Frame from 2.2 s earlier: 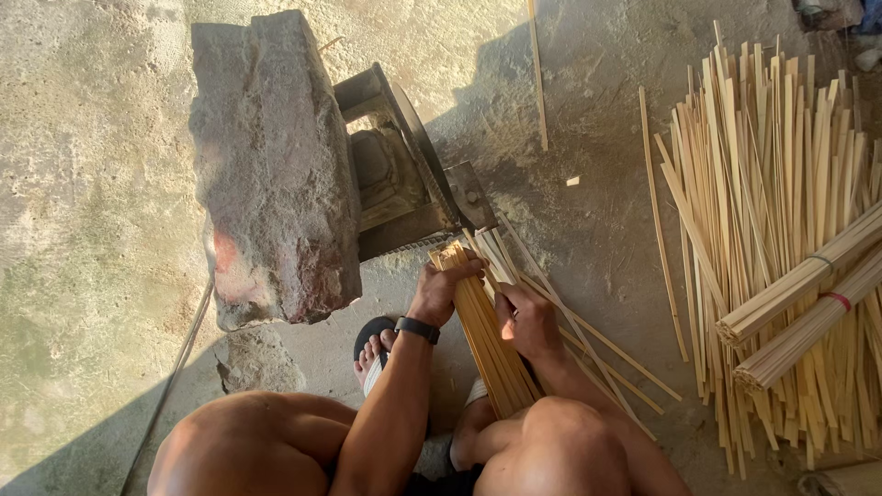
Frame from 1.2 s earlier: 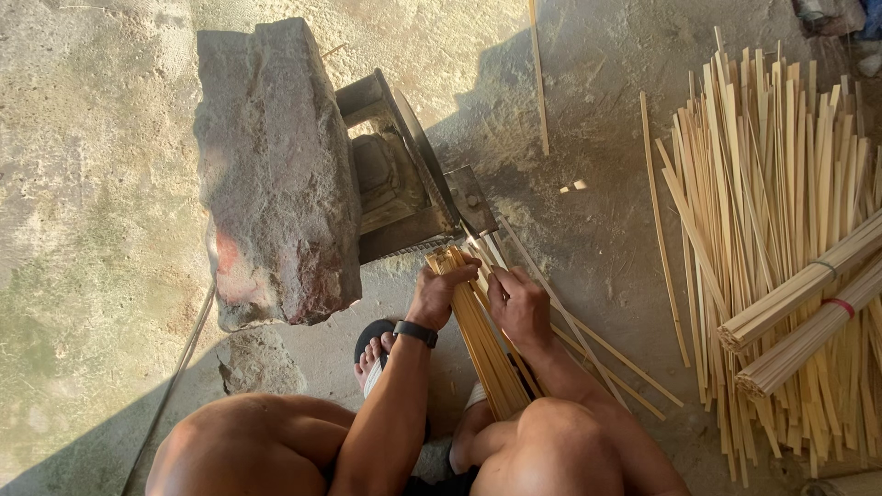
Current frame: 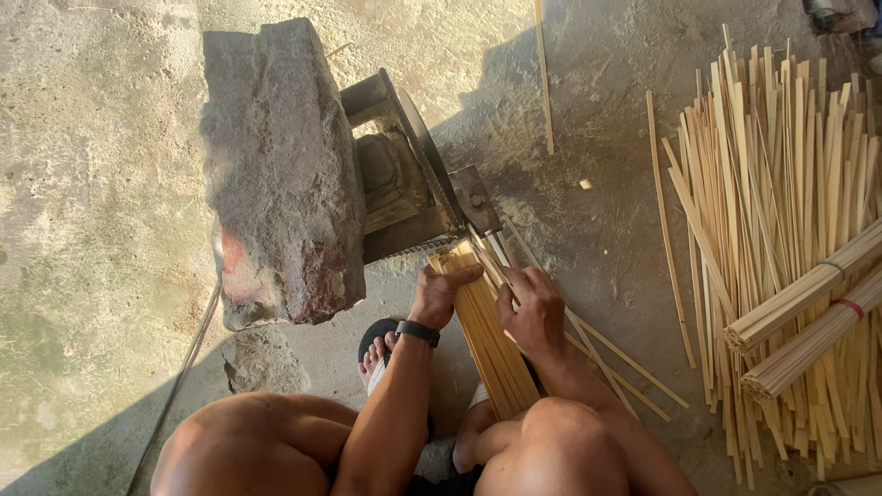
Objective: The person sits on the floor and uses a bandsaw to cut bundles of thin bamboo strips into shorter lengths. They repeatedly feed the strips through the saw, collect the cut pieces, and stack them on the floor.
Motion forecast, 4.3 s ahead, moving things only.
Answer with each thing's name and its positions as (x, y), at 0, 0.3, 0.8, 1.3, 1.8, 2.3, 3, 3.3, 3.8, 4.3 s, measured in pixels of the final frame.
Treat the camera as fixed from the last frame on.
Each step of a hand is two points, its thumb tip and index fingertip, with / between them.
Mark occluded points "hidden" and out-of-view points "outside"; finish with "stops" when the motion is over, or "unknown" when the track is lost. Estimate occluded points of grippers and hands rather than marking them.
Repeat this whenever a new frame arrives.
left hand: (477, 271)/(474, 270) (482, 267)/(475, 273) (471, 271)/(438, 270) (473, 273)/(476, 258) (477, 270)/(475, 268) (472, 264)/(471, 257) (476, 263)/(476, 260) (477, 275)/(478, 255) (478, 270)/(478, 263) (474, 272)/(475, 266)
right hand: (505, 285)/(507, 273) (500, 297)/(499, 289) (486, 261)/(489, 261) (496, 280)/(498, 271) (503, 307)/(513, 284) (503, 285)/(501, 283) (516, 295)/(517, 279) (504, 283)/(505, 275) (513, 302)/(522, 283) (482, 257)/(485, 251)

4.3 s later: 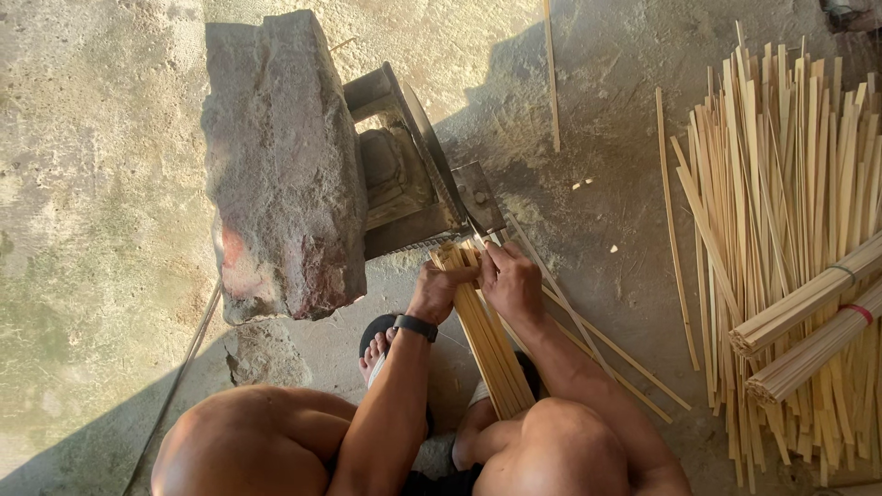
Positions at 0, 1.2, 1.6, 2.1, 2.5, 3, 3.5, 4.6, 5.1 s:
bundle of thin bamboo strips: (485, 336) (486, 340) (487, 338) (486, 337) (486, 338) (489, 339) (485, 338) (494, 370) (488, 377)
small loose pile of bamboo strips: (579, 339) (579, 339) (579, 339) (579, 339) (579, 339) (579, 339) (579, 339) (555, 346) (544, 342)
left hand: (475, 269)/(476, 263) (479, 267)/(478, 258) (478, 274)/(477, 266) (481, 269)/(483, 263) (478, 271)/(476, 266) (481, 270)/(481, 264) (473, 268)/(471, 255) (477, 288)/(481, 283) (467, 296)/(469, 292)
right hand: (484, 254)/(487, 248) (498, 302)/(500, 302) (484, 257)/(487, 255) (506, 294)/(504, 286) (482, 253)/(485, 251) (506, 295)/(505, 290) (503, 277)/(504, 273) (529, 370)/(579, 313) (559, 403)/(582, 368)

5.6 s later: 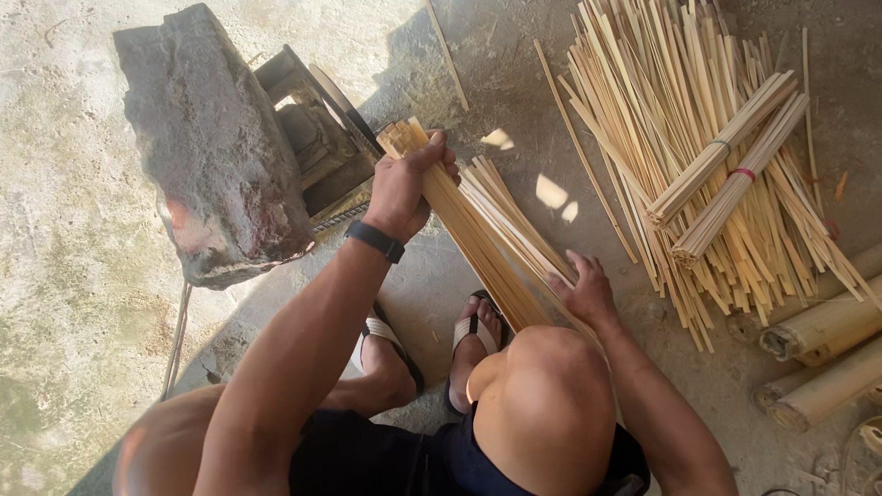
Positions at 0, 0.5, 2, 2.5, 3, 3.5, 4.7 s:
bundle of thin bamboo strips: (471, 237) (505, 162) (443, 249) (444, 245) (445, 254) (443, 248) (439, 243)
small loose pile of bamboo strips: (535, 248) (545, 269) stops
single thin bamboo strip: hidden hidden hidden (432, 201) (414, 181) hidden hidden
left hand: (438, 138)/(444, 138) (507, 74)/(503, 73) (405, 191)/(406, 190) (407, 186)/(407, 183) (406, 193)/(405, 193) (405, 185)/(408, 187) (403, 179)/(408, 185)
right hand: (545, 274)/(570, 248) (541, 260)/(551, 219) (418, 184)/(422, 187) (438, 204)/(440, 197) (418, 187)/(418, 186) (434, 203)/(434, 196) (414, 180)/(415, 182)

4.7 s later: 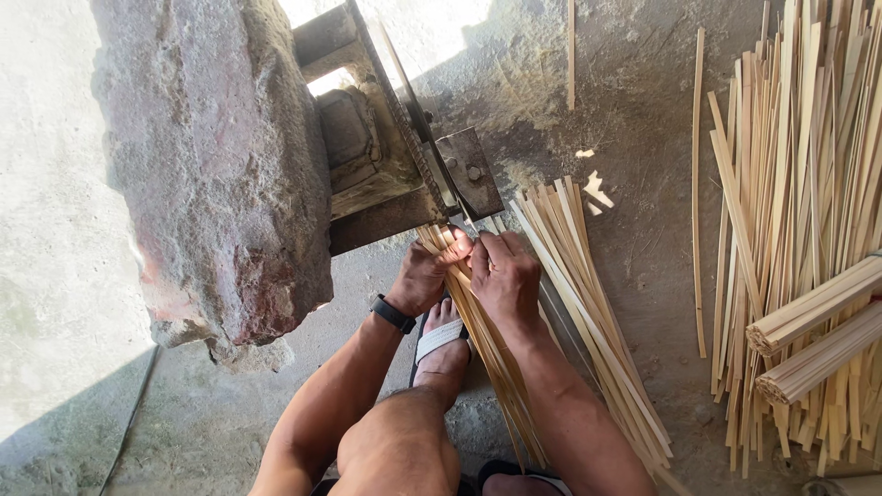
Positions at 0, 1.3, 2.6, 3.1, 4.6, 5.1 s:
left hand: (464, 243)/(469, 244) (464, 258)/(466, 246) (459, 259)/(469, 244) (461, 266)/(471, 244) (451, 258)/(466, 242) (478, 266)/(477, 251)
right hand: (478, 237)/(479, 238) (504, 271)/(507, 266) (487, 254)/(489, 246) (489, 310)/(507, 284) (481, 250)/(484, 243) (497, 296)/(502, 280)

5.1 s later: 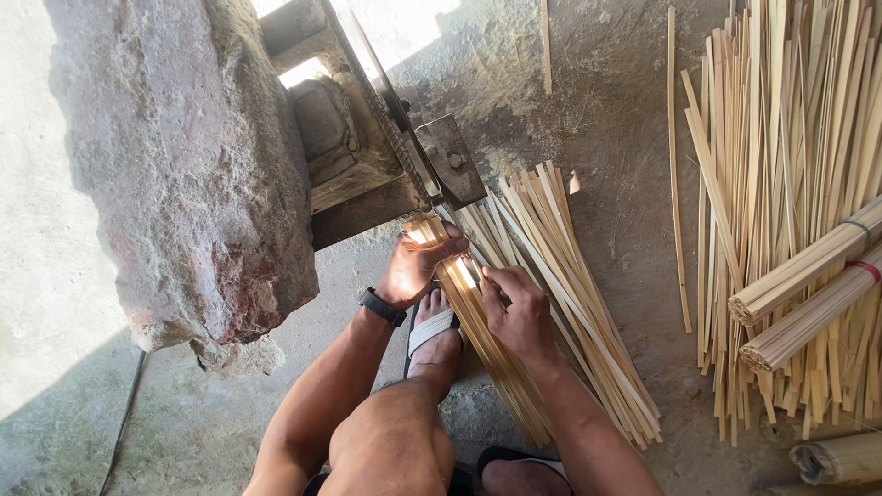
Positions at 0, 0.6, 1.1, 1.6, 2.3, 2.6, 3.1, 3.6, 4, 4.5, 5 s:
left hand: (464, 253)/(462, 239) (452, 248)/(454, 237) (455, 247)/(458, 236) (452, 239)/(454, 225) (453, 249)/(458, 226) (403, 231)/(434, 231) (441, 253)/(446, 232) (455, 247)/(461, 238) (451, 244)/(454, 240) (454, 242)/(457, 230) (453, 246)/(455, 238)
right hand: (484, 282)/(489, 266) (466, 227)/(469, 230) (482, 280)/(488, 271) (463, 230)/(465, 230) (470, 243)/(471, 236) (489, 257)/(492, 246) (462, 233)/(464, 229) (483, 279)/(484, 270) (466, 237)/(469, 229) (485, 268)/(486, 260) (495, 262)/(500, 253)

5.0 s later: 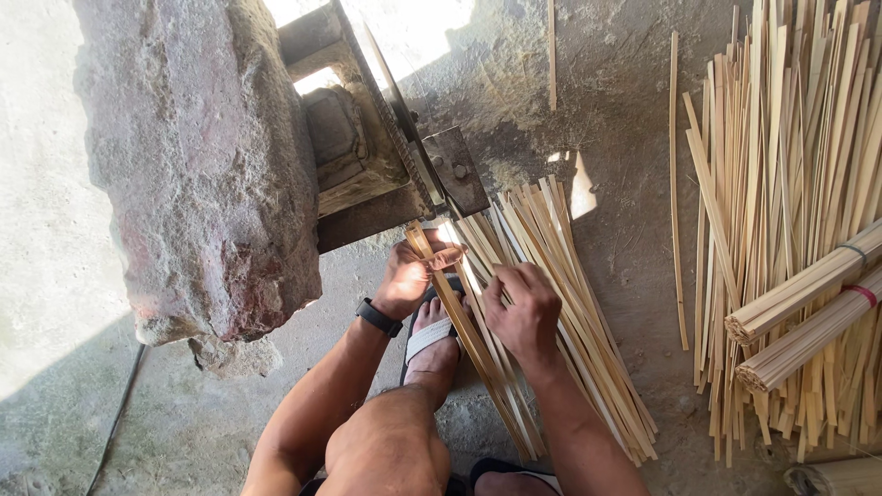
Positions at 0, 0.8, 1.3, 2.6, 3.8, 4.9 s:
left hand: (454, 255)/(455, 247) (451, 251)/(455, 239) (446, 265)/(452, 242) (419, 239)/(450, 242) (463, 253)/(465, 250) (454, 260)/(460, 244)
right hand: (494, 271)/(499, 262) (493, 275)/(495, 267) (475, 258)/(477, 255) (487, 279)/(493, 275) (482, 281)/(483, 274) (466, 239)/(467, 240)

